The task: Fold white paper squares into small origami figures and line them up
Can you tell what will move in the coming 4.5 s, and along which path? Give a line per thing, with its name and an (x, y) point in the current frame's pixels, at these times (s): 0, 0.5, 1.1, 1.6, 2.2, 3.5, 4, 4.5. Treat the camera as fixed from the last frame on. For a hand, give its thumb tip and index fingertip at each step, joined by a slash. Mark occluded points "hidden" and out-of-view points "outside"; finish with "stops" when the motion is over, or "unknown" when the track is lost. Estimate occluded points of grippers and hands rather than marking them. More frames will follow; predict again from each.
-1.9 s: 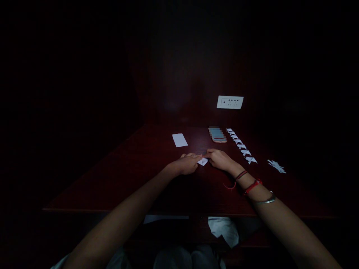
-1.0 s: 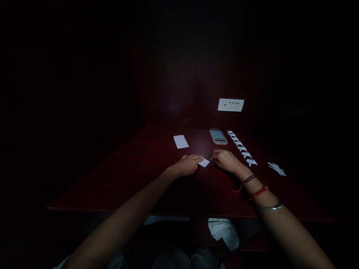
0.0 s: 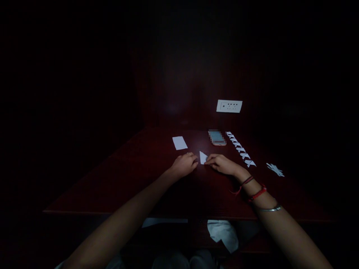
creased white origami paper: (203, 158) (209, 159) (209, 162) (208, 163) stops
left hand: (199, 164)/(199, 159) (200, 166)/(207, 164) (196, 165)/(206, 166) (192, 165)/(201, 164) (200, 167)/(206, 163) (197, 171)/(207, 168) (196, 170)/(207, 166) (198, 169)/(208, 164)
right hand: (213, 165)/(204, 165) (213, 156)/(212, 149) (213, 157)/(209, 156) (211, 163)/(206, 163) (210, 164)/(205, 164) (210, 163)/(206, 164) (212, 163)/(206, 165) (214, 162)/(208, 164)

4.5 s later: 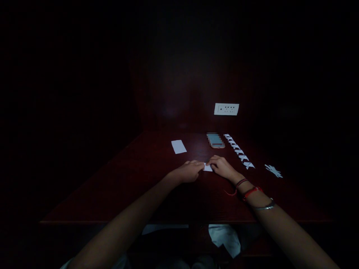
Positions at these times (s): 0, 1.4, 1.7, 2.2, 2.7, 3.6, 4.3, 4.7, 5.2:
creased white origami paper: (207, 167) (207, 167) (207, 167) (202, 162) (203, 166) (201, 160) (202, 155) (202, 156) (205, 164)
left hand: (197, 173)/(207, 168) (199, 171)/(205, 170) (201, 168)/(206, 168) (201, 157)/(202, 159) (202, 159)/(203, 161) (197, 155)/(197, 158) (198, 157)/(198, 158) (200, 159)/(200, 159) (201, 167)/(199, 159)
right hand: (213, 165)/(207, 167) (216, 160)/(210, 158) (207, 164)/(205, 161) (205, 159)/(204, 158) (207, 161)/(206, 162) (207, 161)/(204, 149) (205, 162)/(205, 148) (207, 162)/(204, 156) (209, 160)/(206, 161)

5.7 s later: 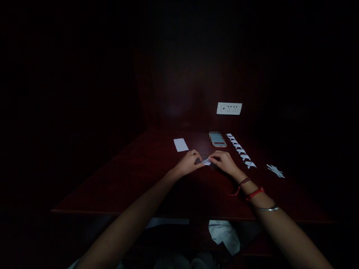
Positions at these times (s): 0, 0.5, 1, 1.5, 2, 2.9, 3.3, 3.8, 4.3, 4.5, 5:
left hand: (205, 165)/(202, 161) (198, 160)/(198, 161) (196, 161)/(196, 153) (197, 161)/(201, 156) (190, 161)/(196, 163) (195, 164)/(200, 159) (196, 162)/(198, 158) (197, 155)/(194, 151) (201, 165)/(200, 157) (201, 165)/(199, 153) (201, 162)/(201, 161)
right hand: (211, 159)/(209, 159) (212, 159)/(209, 159) (215, 162)/(214, 161) (210, 163)/(206, 160) (215, 163)/(214, 164) (211, 174)/(205, 165) (210, 177)/(205, 165) (208, 167)/(205, 158) (208, 169)/(205, 156) (208, 166)/(205, 153) (209, 165)/(207, 159)

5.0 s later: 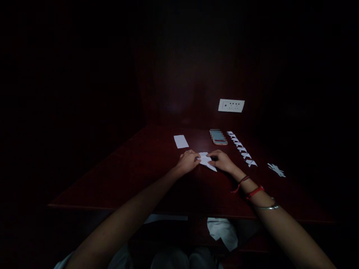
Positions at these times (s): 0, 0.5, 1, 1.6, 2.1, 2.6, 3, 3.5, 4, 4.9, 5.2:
left hand: (201, 160)/(201, 158) (202, 162)/(203, 156) (203, 162)/(201, 151) (201, 162)/(202, 144) (201, 162)/(203, 144) (202, 161)/(204, 148) (203, 160)/(204, 148) (200, 158)/(205, 148) (200, 159)/(202, 155) (200, 158)/(202, 151) (200, 158)/(202, 149)
right hand: (209, 163)/(207, 156) (210, 159)/(208, 152) (212, 160)/(208, 156) (212, 161)/(210, 156) (210, 160)/(208, 151) (209, 161)/(205, 152) (209, 159)/(206, 154) (209, 155)/(206, 153) (210, 157)/(206, 152) (208, 158)/(204, 151) (208, 155)/(206, 155)

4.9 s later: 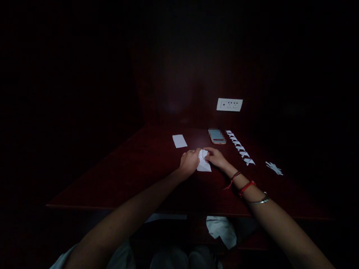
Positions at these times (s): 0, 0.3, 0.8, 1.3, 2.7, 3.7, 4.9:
left hand: (198, 157)/(201, 150) (198, 157)/(200, 148) (198, 158)/(199, 151) (199, 157)/(199, 149) (196, 161)/(199, 154) (197, 163)/(199, 159) (198, 155)/(201, 150)
right hand: (206, 157)/(202, 150) (207, 154)/(204, 155) (207, 155)/(204, 154) (206, 157)/(205, 156) (204, 160)/(203, 159) (204, 160)/(200, 159) (205, 154)/(203, 152)

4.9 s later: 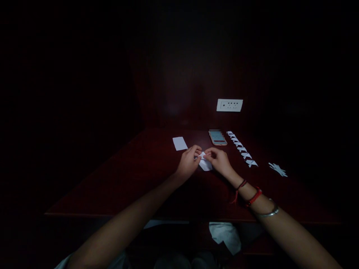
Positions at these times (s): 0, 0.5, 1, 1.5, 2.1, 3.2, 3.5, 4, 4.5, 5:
creased white origami paper: (205, 161) (203, 159) (202, 154) (203, 154) (204, 150) (202, 158) stops
left hand: (200, 157)/(203, 152) (200, 156)/(203, 142) (202, 154)/(201, 151) (202, 155)/(203, 154) stops

